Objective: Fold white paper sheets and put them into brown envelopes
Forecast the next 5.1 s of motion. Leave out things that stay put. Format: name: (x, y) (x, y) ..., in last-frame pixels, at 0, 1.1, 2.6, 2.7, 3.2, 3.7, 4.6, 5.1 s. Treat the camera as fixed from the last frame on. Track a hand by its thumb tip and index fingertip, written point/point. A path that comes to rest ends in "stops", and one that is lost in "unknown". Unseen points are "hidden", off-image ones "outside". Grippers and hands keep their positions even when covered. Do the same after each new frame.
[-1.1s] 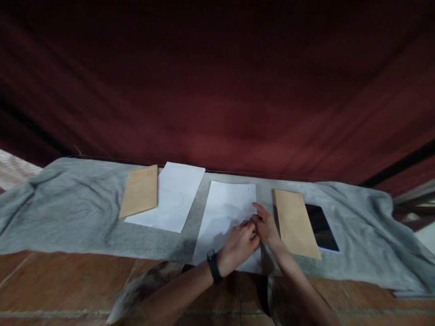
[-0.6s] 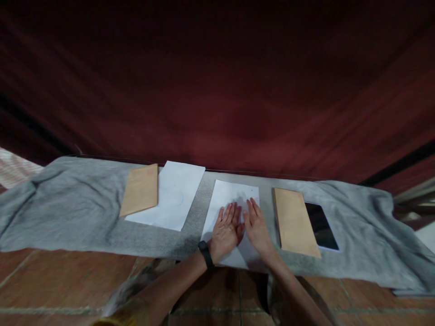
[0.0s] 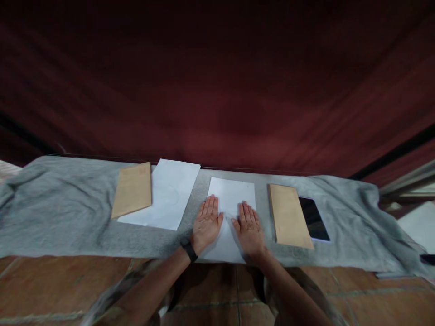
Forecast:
left hand: (221, 215)/(218, 199) (224, 226)/(220, 208) (222, 191)/(217, 180) (220, 190)/(215, 180) (229, 212)/(233, 196) (230, 216)/(230, 201) (228, 237)/(226, 216) (240, 264)/(246, 239)
right hand: (234, 221)/(240, 206) (238, 227)/(243, 210) (243, 194)/(250, 186) (245, 194)/(253, 187) (231, 210)/(233, 197) (241, 218)/(246, 202) (241, 239)/(245, 218) (249, 223)/(253, 207)

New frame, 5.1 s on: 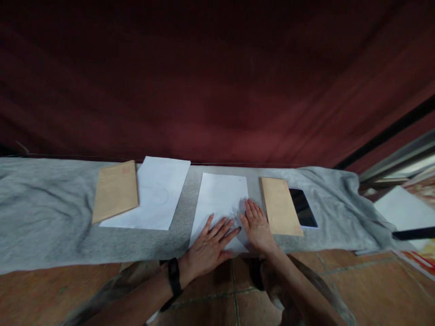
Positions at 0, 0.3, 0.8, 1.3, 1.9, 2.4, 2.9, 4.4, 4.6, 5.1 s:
white paper sheet: (222, 210) (223, 207) (224, 206) (224, 207) (224, 207) (223, 207) (224, 207) (226, 197) (226, 187) (225, 182)
left hand: (234, 258)/(240, 232) (238, 252)/(241, 226) (232, 248)/(233, 227) (221, 240)/(220, 216) (219, 219)/(217, 203) (223, 210)/(222, 196) (212, 206)/(207, 192) (205, 188)/(200, 193) (205, 176)/(199, 183) (203, 194)/(196, 196)
right hand: (243, 217)/(245, 201) (240, 211)/(244, 197) (226, 226)/(227, 208) (236, 225)/(240, 207) (235, 215)/(239, 201) (229, 207)/(234, 194) (237, 206)/(244, 194) (252, 190)/(252, 195) (259, 184)/(259, 186) (253, 196)/(257, 202)

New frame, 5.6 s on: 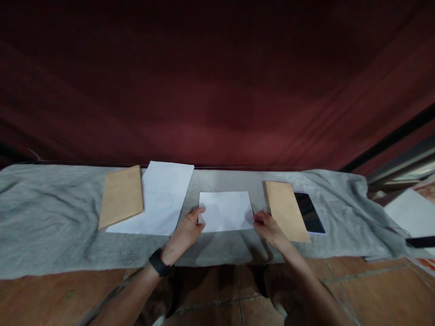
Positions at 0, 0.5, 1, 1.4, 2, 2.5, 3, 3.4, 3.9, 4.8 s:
left hand: (200, 224)/(205, 212) (225, 224)/(226, 209) (222, 226)/(223, 208) (219, 223)/(210, 205) (219, 223)/(208, 205) (218, 223)/(208, 206) (232, 212)/(227, 197) (226, 212)/(217, 196) (219, 210)/(209, 197) (225, 213)/(223, 199)
right hand: (257, 225)/(254, 222) (250, 215)/(246, 210) (227, 229)/(231, 212) (238, 227)/(246, 209) (241, 220)/(249, 205) (223, 212)/(225, 198) (235, 212)/(233, 199) (239, 211)/(243, 197) (241, 212)/(245, 197) (230, 211)/(231, 198)

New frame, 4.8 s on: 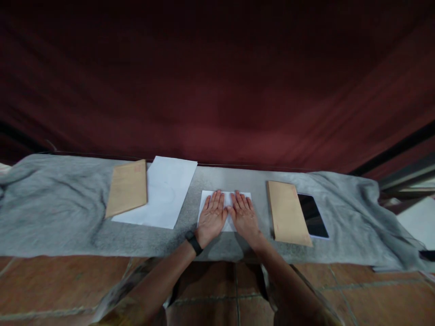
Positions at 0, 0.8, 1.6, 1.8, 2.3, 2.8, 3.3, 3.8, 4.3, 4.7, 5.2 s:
white paper sheet: (226, 211) (225, 212) (226, 211) (226, 211) (226, 212) (226, 211) (227, 210) (226, 211) (224, 212) (230, 203) (238, 195)
left hand: (225, 210)/(224, 196) (225, 214)/(215, 197) (223, 225)/(220, 207) (219, 225)/(213, 207) (210, 222)/(204, 205) (225, 211)/(228, 196) (220, 206)/(216, 193) (208, 202)/(204, 192) (207, 201)/(203, 191) (211, 194)/(213, 187) (220, 207)/(219, 193)
right hand: (230, 209)/(232, 196) (243, 216)/(252, 201) (233, 226)/(238, 208) (239, 226)/(246, 208) (246, 224)/(253, 207) (227, 210)/(226, 197) (235, 207)/(241, 194) (240, 208)/(249, 195) (235, 212)/(240, 196) (225, 221)/(225, 201) (257, 199)/(247, 193)

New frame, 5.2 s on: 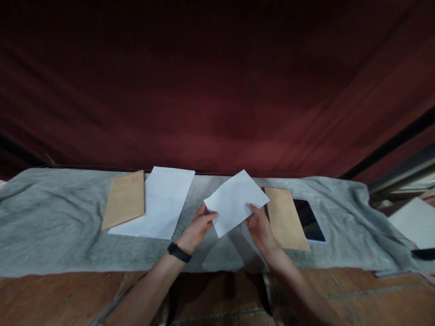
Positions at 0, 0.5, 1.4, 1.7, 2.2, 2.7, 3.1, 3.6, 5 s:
white paper sheet: (235, 202) (225, 218) stops
right hand: (254, 205)/(244, 200) (252, 225)/(251, 209) (228, 225)/(227, 209) (224, 223)/(225, 209) (230, 220)/(239, 205) (235, 221)/(246, 206) (238, 217)/(244, 205) (228, 214)/(229, 202) (241, 213)/(249, 202)

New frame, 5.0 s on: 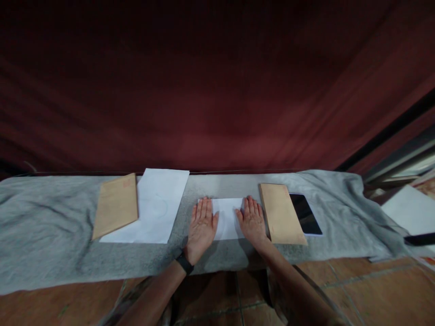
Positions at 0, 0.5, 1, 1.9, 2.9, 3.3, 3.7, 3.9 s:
left hand: (215, 216)/(209, 201) (221, 221)/(223, 207) (216, 215)/(212, 202) (236, 248)/(235, 225) (213, 242)/(216, 222) (213, 224)/(211, 208) (213, 212)/(208, 198) (217, 211)/(212, 197)
right hand: (238, 211)/(246, 199) (226, 220)/(226, 206) (235, 213)/(241, 200) (237, 213)/(244, 200) (218, 237)/(216, 220) (213, 253)/(213, 230) (210, 273)/(209, 243) (220, 254)/(212, 242)

